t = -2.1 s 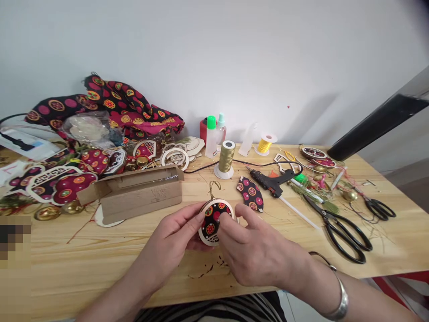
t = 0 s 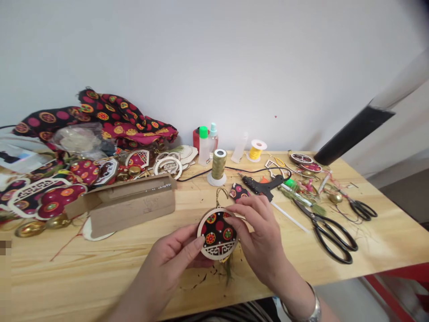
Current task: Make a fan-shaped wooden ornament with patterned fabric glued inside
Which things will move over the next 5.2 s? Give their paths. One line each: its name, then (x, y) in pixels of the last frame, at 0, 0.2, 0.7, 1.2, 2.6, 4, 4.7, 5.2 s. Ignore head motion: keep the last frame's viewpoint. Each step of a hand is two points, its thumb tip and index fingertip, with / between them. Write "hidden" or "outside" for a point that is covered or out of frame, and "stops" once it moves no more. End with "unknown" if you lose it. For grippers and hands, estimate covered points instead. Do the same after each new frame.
round wooden ornament with patterned fabric and tassel: (218, 233) (218, 237) (210, 224) (211, 224) (213, 226) (211, 224) (209, 221) (208, 216)
left hand: (208, 236)/(216, 219) (210, 236)/(217, 219) (202, 227)/(209, 214) (203, 226)/(211, 212) (205, 228)/(212, 213) (203, 225)/(210, 210) (200, 223)/(208, 210) (198, 220)/(205, 206)
right hand: (234, 213)/(226, 212) (233, 210)/(225, 215) (216, 279)/(221, 296) (228, 234)/(221, 241) (220, 222)/(214, 225) (229, 237)/(224, 243) (239, 240)/(233, 250) (238, 233)/(230, 224)

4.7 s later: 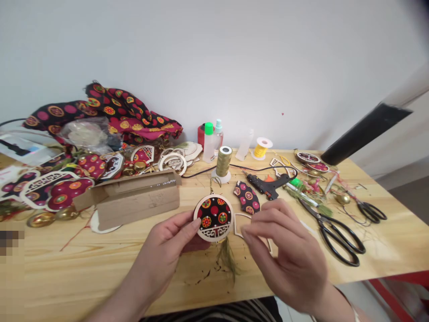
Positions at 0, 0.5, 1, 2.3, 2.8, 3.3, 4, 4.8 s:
round wooden ornament with patterned fabric and tassel: (214, 217) (212, 213) (216, 226) (387, 89) (289, 144) (287, 150) stops
fan-shaped patterned fabric piece: (247, 198) (247, 198) (247, 198) (247, 198) (247, 198) (247, 198) (242, 196) (202, 192)
plain fan-shaped wooden frame: (249, 229) (249, 229) (249, 229) (249, 229) (249, 229) (249, 229) (249, 229) (240, 229)
right hand: (245, 237)/(239, 248) (243, 230)/(234, 221) (233, 219)/(229, 221) (383, 102)/(378, 112) (296, 144)/(297, 146) (303, 149)/(302, 154) (243, 204)/(249, 193) (244, 242)/(243, 221)

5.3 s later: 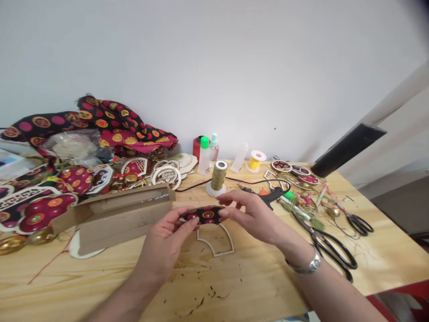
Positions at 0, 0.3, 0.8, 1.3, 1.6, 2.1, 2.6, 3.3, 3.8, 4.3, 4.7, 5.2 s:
fan-shaped patterned fabric piece: (202, 215) (204, 213) (206, 216) (211, 232) (214, 232) (207, 236) (209, 236) (219, 230) (219, 230) (212, 235) stops
fan-shaped wooden frame with lattice ends: (274, 179) (274, 179) (274, 179) (274, 179) (274, 179) (274, 179) (274, 179) (274, 179) (275, 176) (293, 142) (218, 230) (213, 222)
left hand: (199, 216)/(197, 209) (198, 218)/(196, 201) (201, 218)/(200, 201) (199, 219)/(200, 207) (194, 218)/(196, 206) (176, 219)/(182, 207) (162, 218)/(169, 210) (198, 238)/(218, 224) (196, 237)/(213, 224) (193, 229)/(204, 217) (197, 220)/(212, 212) (201, 211)/(207, 211)
right hand: (223, 206)/(217, 202) (223, 216)/(216, 215) (216, 229)/(213, 214) (212, 248)/(203, 223) (216, 246)/(207, 219) (211, 256)/(202, 224) (210, 248)/(205, 223) (266, 171)/(267, 167) (265, 168)/(266, 164) (293, 138)/(302, 124) (213, 234)/(207, 215) (220, 218)/(219, 218)

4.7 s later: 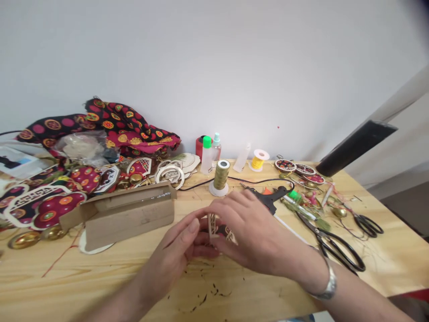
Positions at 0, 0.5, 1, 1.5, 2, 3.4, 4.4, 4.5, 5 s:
fan-shaped patterned fabric piece: (214, 233) (214, 233) (215, 231) (215, 243) (212, 223) (218, 235) (221, 234) (220, 232) (214, 228)
fan-shaped wooden frame with lattice ends: (220, 228) (215, 220) (228, 205) (220, 204) (214, 206) stops
left hand: (199, 219)/(214, 211) (203, 210)/(210, 209) (215, 249)/(212, 217) (212, 259)/(216, 230) (210, 237)/(207, 199) (212, 218)/(220, 224) (217, 229)/(226, 225) (214, 227)/(224, 216) (216, 230)/(218, 208)
right hand: (215, 232)/(209, 213) (222, 216)/(222, 217) (235, 199)/(231, 202) (226, 200)/(222, 202) (222, 211)/(221, 219) (217, 217)/(226, 230) (221, 209)/(224, 217) (222, 206)/(224, 215) (226, 201)/(219, 212)

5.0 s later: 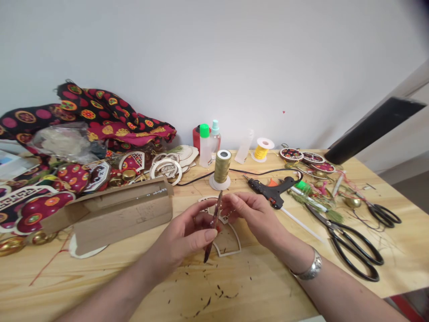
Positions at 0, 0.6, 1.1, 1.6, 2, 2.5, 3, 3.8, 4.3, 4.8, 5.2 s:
fan-shaped patterned fabric piece: (214, 228) (214, 224) (221, 234) (220, 235) (226, 259) (229, 241) (221, 220) (191, 204) (181, 196) (174, 191) (173, 192)
large black-handled scissors: (346, 241) (346, 241) (346, 241) (346, 241) (346, 241) (346, 241) (342, 241) (262, 241) (228, 213) (228, 209) (228, 207)
left hand: (217, 229)/(218, 203) (212, 215)/(210, 202) (204, 208)/(210, 209) (210, 218)/(209, 218) (218, 227)/(218, 225) (215, 242)/(220, 233) (217, 243)/(221, 222) (210, 220)/(208, 210) (196, 203)/(197, 200) (192, 198)/(192, 197) (192, 198)/(193, 197)
right hand: (227, 196)/(220, 207) (223, 201)/(224, 215) (221, 204)/(228, 221) (222, 205)/(227, 221) (219, 229)/(227, 245) (306, 210)/(309, 222) (357, 248)/(344, 241) (260, 235)/(256, 204) (230, 219)/(231, 206) (231, 213)/(238, 208) (230, 209)/(240, 204)

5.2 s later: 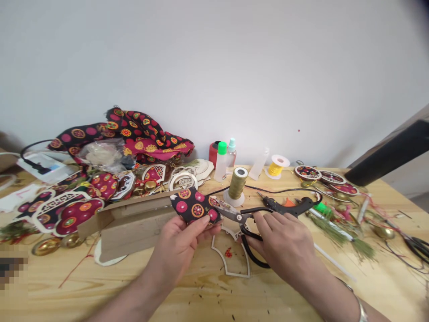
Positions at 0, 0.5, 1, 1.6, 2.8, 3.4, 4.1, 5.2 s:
fan-shaped patterned fabric piece: (195, 207) (196, 207) (196, 207) (196, 207) (197, 208) (223, 233) (224, 229) (238, 210)
large black-handled scissors: (249, 227) (249, 227) (250, 226) (251, 232) (256, 225) (266, 235) (274, 238) (290, 220)
left hand: (213, 215)/(213, 213) (211, 216)/(213, 213) (209, 215)/(213, 213) (212, 215)/(211, 213) (210, 215)/(209, 214) (230, 243)/(233, 242) (219, 240)/(231, 240) (219, 246)/(227, 233)
right hand: (246, 228)/(257, 223) (245, 228)/(257, 226) (251, 224)/(258, 225) (241, 239)/(255, 231) (243, 230)/(260, 235) (237, 240)/(247, 234) (236, 243)/(250, 236) (249, 223)/(259, 219)

